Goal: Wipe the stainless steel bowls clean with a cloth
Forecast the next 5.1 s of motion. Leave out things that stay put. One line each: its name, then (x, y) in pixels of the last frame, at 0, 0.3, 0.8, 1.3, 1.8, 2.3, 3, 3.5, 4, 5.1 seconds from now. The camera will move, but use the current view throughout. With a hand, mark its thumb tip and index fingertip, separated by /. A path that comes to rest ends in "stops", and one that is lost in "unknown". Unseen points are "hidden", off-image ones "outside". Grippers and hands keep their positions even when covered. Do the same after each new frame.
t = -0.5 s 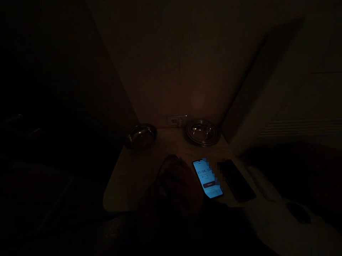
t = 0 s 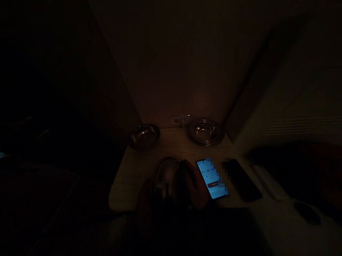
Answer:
stainless steel bowl: (168, 181) (169, 181) (168, 176) (167, 170) (175, 174) (175, 177) (175, 173) (176, 173) (177, 173) (178, 175)
dark cloth: (182, 181) (181, 181) (172, 177) (173, 169) (176, 174) (178, 160) (173, 173) (176, 176) stops
right hand: (187, 173)/(185, 161) (185, 175)/(181, 163) (174, 189)/(169, 173) (176, 181)/(171, 164) (178, 181)/(169, 169) (180, 172)/(170, 162) (174, 180)/(166, 168) (177, 189)/(171, 175) (176, 192)/(169, 179) (177, 184)/(169, 173)

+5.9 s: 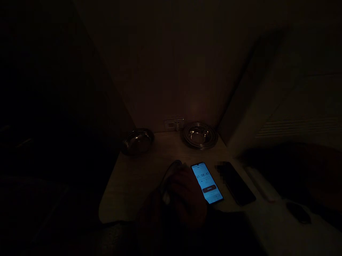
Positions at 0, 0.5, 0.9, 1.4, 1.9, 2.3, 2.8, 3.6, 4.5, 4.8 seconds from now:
stainless steel bowl: (171, 186) (173, 187) (172, 191) (173, 189) (174, 189) (174, 192) (174, 188) (165, 180) (170, 183) (170, 183)
dark cloth: (173, 182) (181, 174) (180, 181) (181, 178) (181, 177) (180, 181) (175, 186) (167, 191) (171, 192) (167, 189)
left hand: (159, 190)/(160, 185) (165, 200)/(161, 190) (164, 201)/(159, 191) (163, 201)/(161, 189) (162, 201)/(161, 189) (165, 197)/(164, 187) (160, 189)/(167, 188) (155, 200)/(155, 192) (157, 195)/(159, 192) (158, 193)/(159, 189)
right hand: (180, 186)/(170, 177) (185, 181)/(174, 175) (185, 180)/(175, 172) (184, 182)/(173, 178) (184, 182)/(173, 178) (185, 182)/(174, 178) (182, 193)/(171, 190) (173, 217)/(165, 201) (172, 215)/(163, 205) (174, 197)/(165, 188)

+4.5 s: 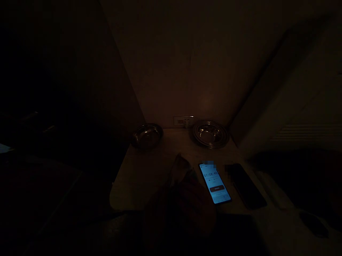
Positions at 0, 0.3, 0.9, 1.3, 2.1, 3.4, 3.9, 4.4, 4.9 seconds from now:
stainless steel bowl: (179, 178) (179, 178) (177, 185) (177, 185) (174, 183) (176, 184) (175, 177) (172, 175) (173, 178)
dark cloth: (181, 186) (178, 183) (183, 178) (181, 177) (178, 172) (182, 175) (176, 183) (176, 187) (183, 177)
left hand: (166, 188)/(167, 185) (167, 187)/(168, 182) (165, 192)/(167, 187) (164, 189)/(166, 184) (163, 187)/(165, 180) (161, 185)/(164, 180) (167, 196)/(161, 186) (163, 194)/(162, 188) (161, 191)/(162, 184)
right hand: (181, 209)/(173, 198) (184, 192)/(175, 182) (188, 182)/(177, 174) (187, 181)/(176, 173) (178, 182)/(169, 173) (184, 186)/(180, 165) (177, 212)/(170, 191) (176, 213)/(169, 197) (186, 190)/(180, 173)

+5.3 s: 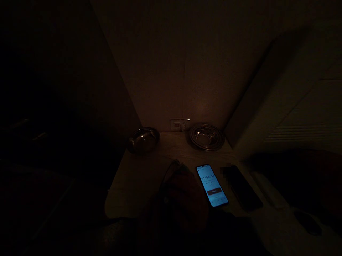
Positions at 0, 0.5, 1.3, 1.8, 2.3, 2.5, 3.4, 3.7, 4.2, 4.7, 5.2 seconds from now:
dark cloth: (173, 182) (177, 173) (170, 183) (177, 176) (175, 192) (173, 196) (174, 184) (174, 186) (168, 185) (169, 175) (181, 174)
left hand: (161, 195)/(162, 187) (161, 194)/(162, 187) (160, 193)/(161, 184) (160, 191)/(162, 184) (156, 187)/(160, 183) (155, 190)/(157, 184) (160, 197)/(162, 190) (161, 194)/(162, 187) (159, 194)/(163, 187) (154, 195)/(157, 188) (153, 192)/(155, 185)
right hand: (177, 191)/(168, 182) (180, 187)/(169, 178) (172, 198)/(160, 187) (180, 181)/(169, 170) (177, 218)/(169, 201) (174, 225)/(165, 209) (179, 194)/(170, 184) (174, 205)/(165, 196) (175, 189)/(164, 179) (172, 178)/(162, 171) (183, 166)/(176, 158)

